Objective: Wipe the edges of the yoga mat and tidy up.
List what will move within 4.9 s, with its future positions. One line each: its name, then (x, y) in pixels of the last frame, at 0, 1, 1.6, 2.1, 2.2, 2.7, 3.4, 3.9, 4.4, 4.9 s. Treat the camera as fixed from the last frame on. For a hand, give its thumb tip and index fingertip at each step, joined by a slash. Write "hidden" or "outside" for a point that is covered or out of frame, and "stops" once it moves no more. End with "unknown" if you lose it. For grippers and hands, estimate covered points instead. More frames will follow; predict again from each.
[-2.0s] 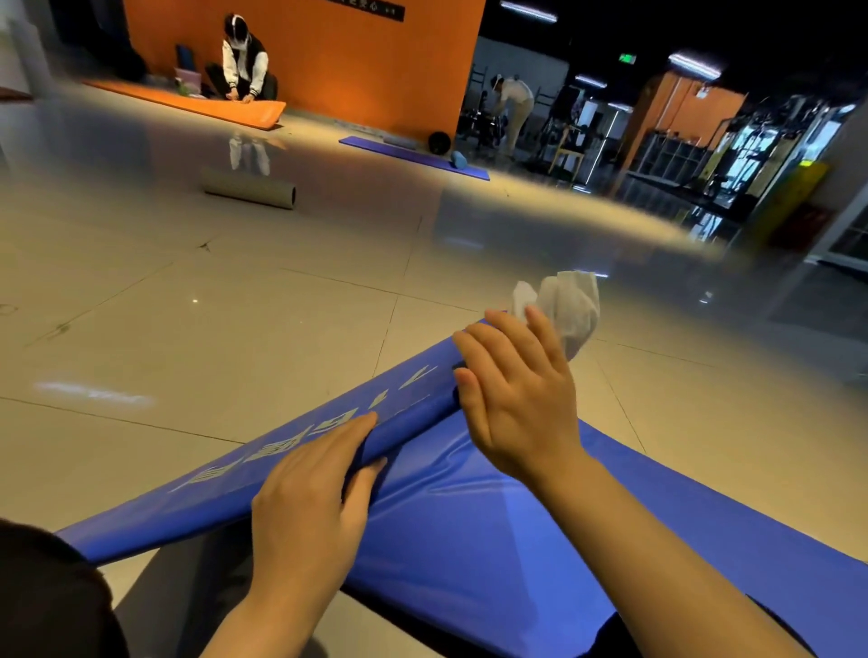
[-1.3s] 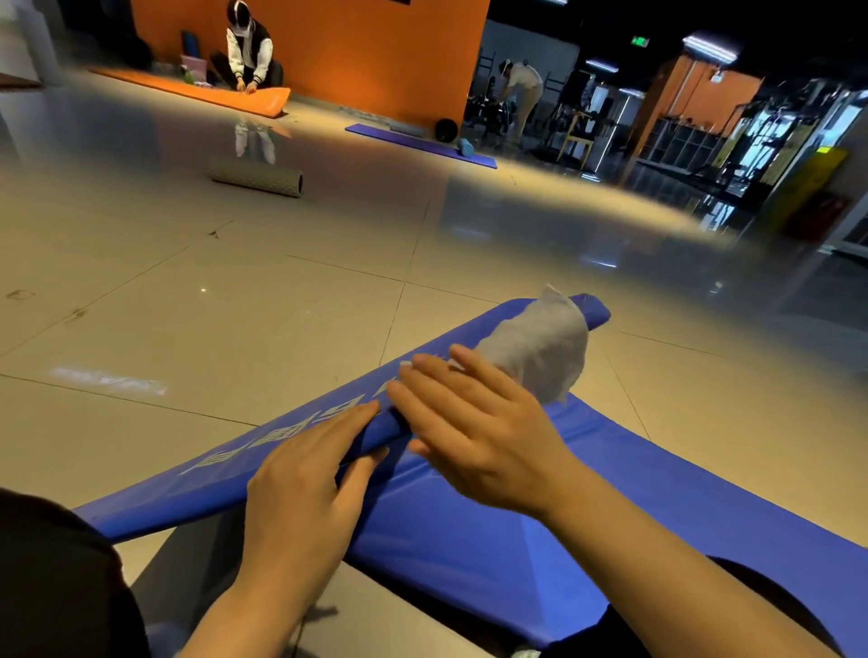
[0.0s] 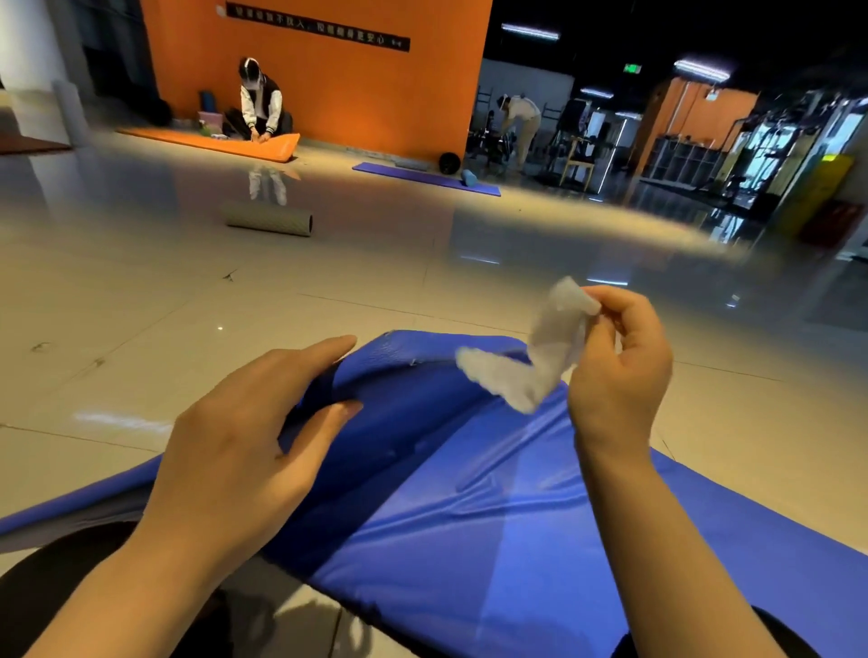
blue padded yoga mat: (488, 502) (487, 495) (385, 510) (377, 514) (388, 511) (481, 512) (463, 504) (402, 523) (471, 508) (374, 529)
white wet wipe: (542, 353) (402, 407) (421, 406) (424, 409) (440, 405) (402, 400) (428, 399) (419, 437) (372, 445) (422, 401)
left hand: (344, 401)/(349, 342) (296, 418)/(305, 363) (259, 452)/(266, 378) (235, 441)/(235, 381) (237, 439)/(239, 380) (325, 437)/(328, 403) (246, 455)/(245, 430) (240, 443)/(242, 428) (233, 449)/(235, 436) (225, 452)/(229, 442)
right hand: (598, 317)/(578, 295) (432, 365)/(427, 323) (455, 362)/(421, 340) (451, 366)/(427, 348) (463, 363)/(442, 346) (336, 438)/(317, 394) (352, 427)/(345, 395) (417, 403)/(412, 401) (375, 431)/(373, 403) (427, 433)/(420, 380)

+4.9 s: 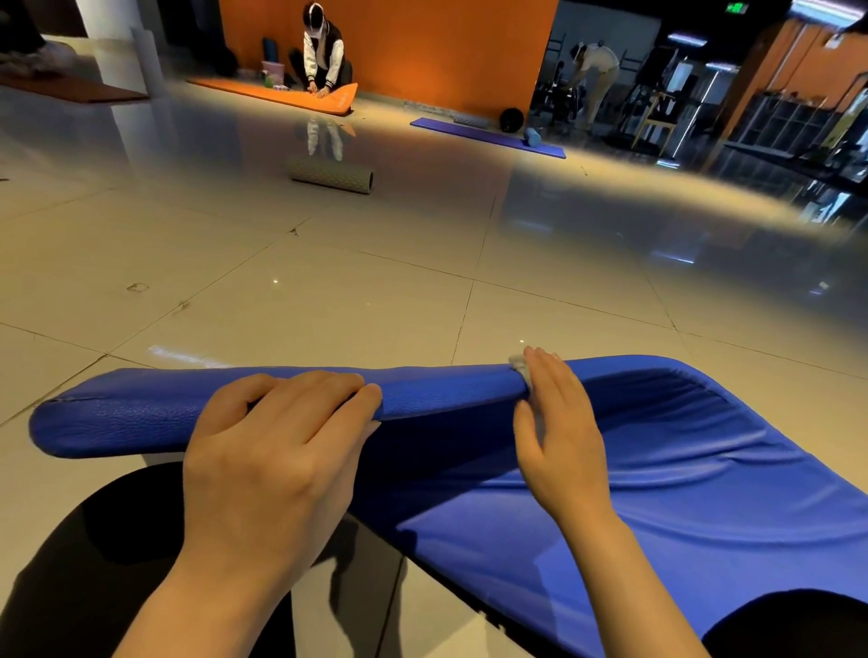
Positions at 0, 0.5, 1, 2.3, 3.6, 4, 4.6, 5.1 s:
blue padded yoga mat: (502, 495) (501, 498) (531, 504) (659, 510) (554, 511) (663, 533) (573, 514) (558, 526)
white wet wipe: (521, 369) (508, 390) (555, 414) (458, 391) (612, 404) (612, 396) (612, 385) (524, 384)
left hand: (355, 402)/(356, 392) (345, 398)/(349, 393) (342, 403)/(346, 399) (404, 387)/(401, 347) (330, 410)/(328, 376) (331, 408)/(332, 360) (317, 403)/(310, 351) (445, 404)/(410, 327)
right hand: (524, 402)/(520, 348) (521, 386)/(520, 324) (577, 390)/(582, 353) (490, 390)/(483, 355) (650, 403)/(643, 344) unknown

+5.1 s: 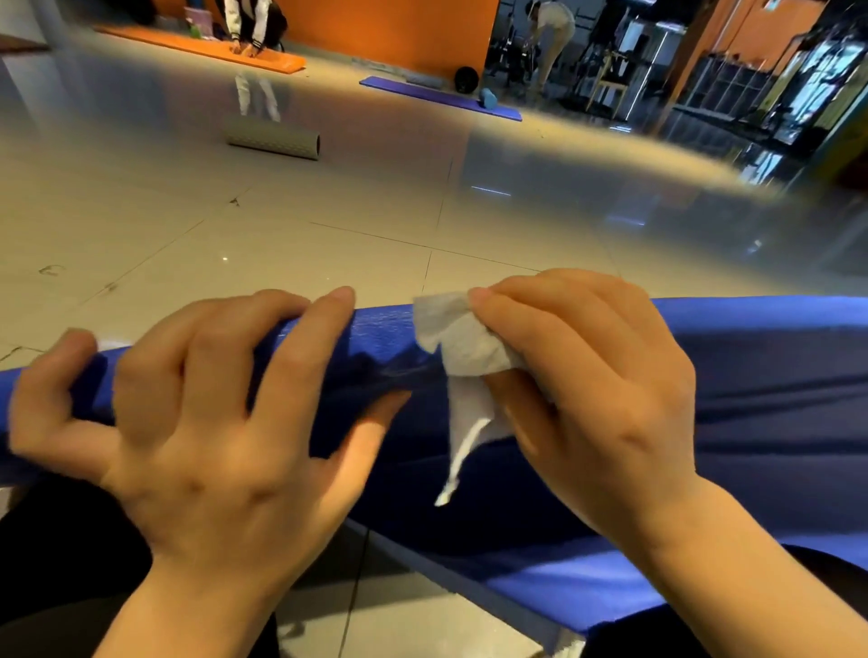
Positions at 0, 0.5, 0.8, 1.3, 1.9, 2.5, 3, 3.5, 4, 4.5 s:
blue padded yoga mat: (502, 502) (535, 485) (561, 496) (506, 350) (498, 408) (537, 351) (456, 373) (485, 368) (490, 366) (515, 370)
white wet wipe: (464, 353) (553, 363) (571, 361) (548, 179) (584, 276) (512, 245) (468, 234) (525, 269) (605, 257) (700, 292)
left hand: (379, 380)/(331, 295) (399, 346)/(379, 317) (398, 346)/(374, 313) (345, 107)/(396, 38) (466, 242)/(432, 217) (382, 204)/(349, 194) (385, 218)/(396, 156) (411, 211)/(397, 185) (410, 206)/(392, 182) (396, 198)/(378, 183)
right hand: (497, 318)/(490, 293) (602, 324)/(596, 291) (608, 339)/(604, 287) (599, 171)/(581, 134) (585, 283)/(593, 248) (546, 251)/(545, 222) (488, 263)/(492, 189) (588, 251)/(554, 196) (625, 233)/(604, 208) (756, 271)/(740, 219)

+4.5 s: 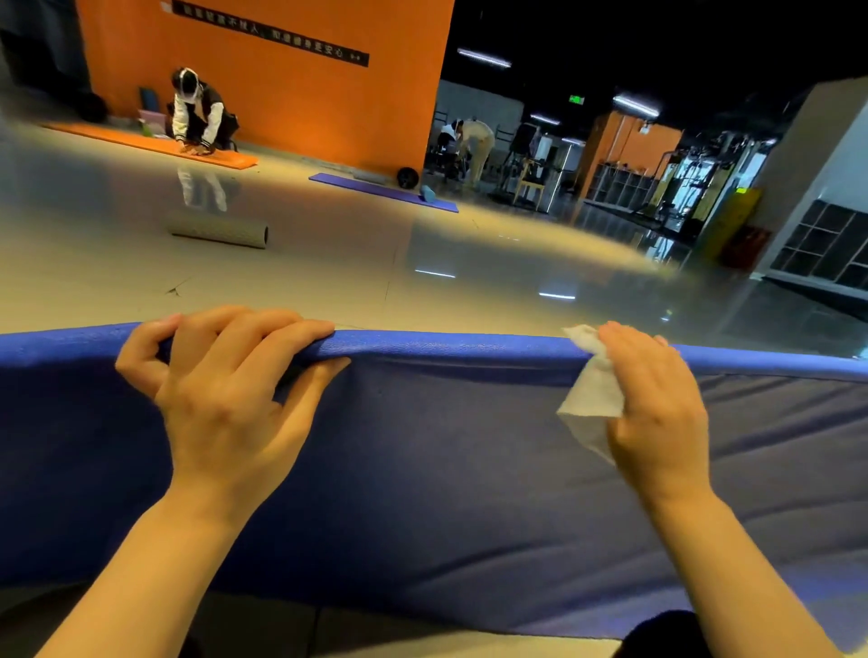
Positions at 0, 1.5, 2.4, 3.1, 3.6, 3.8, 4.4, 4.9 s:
blue padded yoga mat: (434, 482) (496, 507) (551, 487) (501, 472) (482, 470) (466, 471) (495, 472) (500, 499)
white wet wipe: (593, 389) (600, 413) (669, 396) (612, 383) (581, 368) (506, 351) (707, 395) (529, 385)
left hand: (320, 333)/(306, 318) (426, 394)/(451, 344) (465, 337)/(445, 328) (472, 342)/(446, 323) (378, 293)/(354, 282) (407, 325)/(416, 289) (435, 317)/(414, 311) (504, 375)/(496, 327)
right hand: (630, 372)/(612, 330) (620, 379)/(587, 366) (673, 384)/(642, 349) (664, 368)/(625, 330) (605, 336)/(568, 325) (527, 317)/(504, 333) (715, 398)/(704, 393) (524, 371)/(522, 337)

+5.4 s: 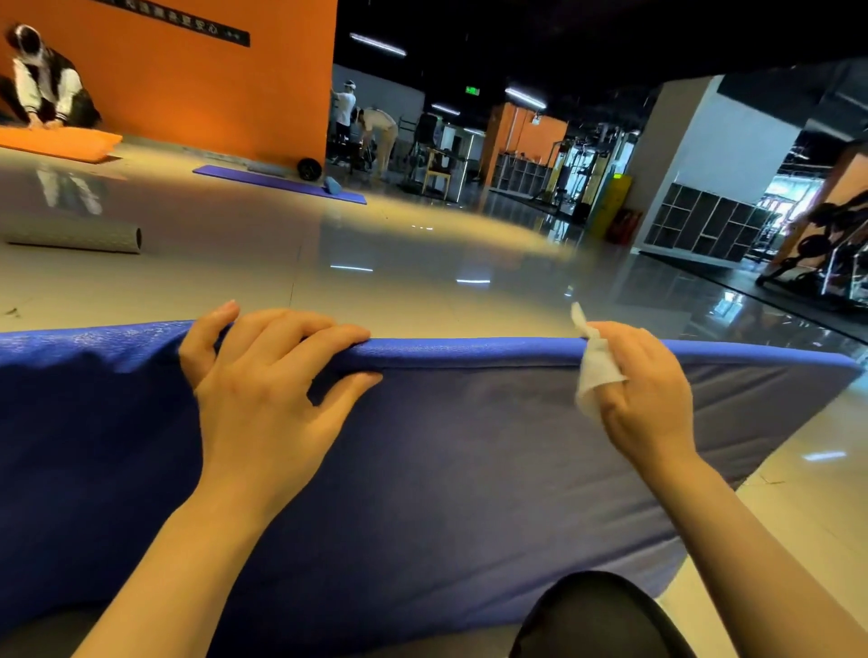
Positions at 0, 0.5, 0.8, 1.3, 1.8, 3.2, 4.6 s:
blue padded yoga mat: (420, 488) (401, 485) (414, 478) (414, 479) (418, 477) (430, 476) (426, 476)
white wet wipe: (595, 364) (525, 379) (678, 362) (574, 387) (665, 349) (603, 354) (612, 352)
right hand: (607, 348)/(588, 332) (545, 356)/(518, 324) (703, 357)/(686, 346) (591, 344)/(574, 338) (671, 334)/(658, 351) (602, 334)/(588, 338) (616, 331)/(604, 337)

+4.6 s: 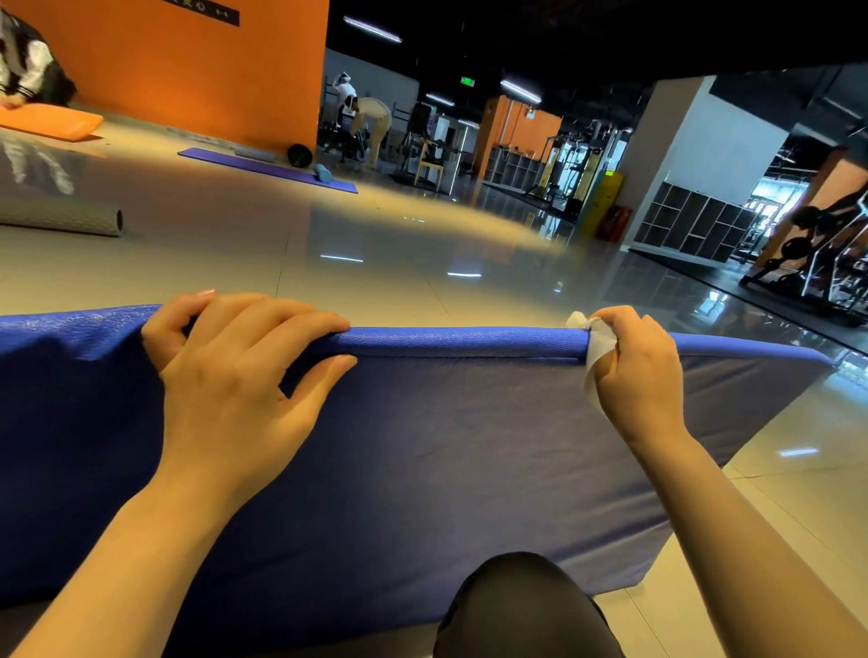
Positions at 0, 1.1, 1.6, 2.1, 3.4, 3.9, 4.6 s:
blue padded yoga mat: (407, 468) (409, 454) (403, 453) (392, 444) (442, 468) (441, 479) (464, 488)
white wet wipe: (598, 346) (582, 345) (679, 360) (568, 344) (560, 368) (653, 370) (741, 378)
left hand: (337, 342)/(330, 322) (338, 339)/(326, 318) (328, 330)/(318, 316) (270, 283)/(269, 257) (410, 373)/(416, 331) (387, 378)/(420, 348) (417, 401)/(415, 363)
right hand: (603, 325)/(590, 331) (584, 324)/(566, 324) (682, 337)/(663, 338) (570, 315)/(546, 320) (570, 342)/(548, 338) (664, 357)/(640, 357) (760, 381)/(742, 382)

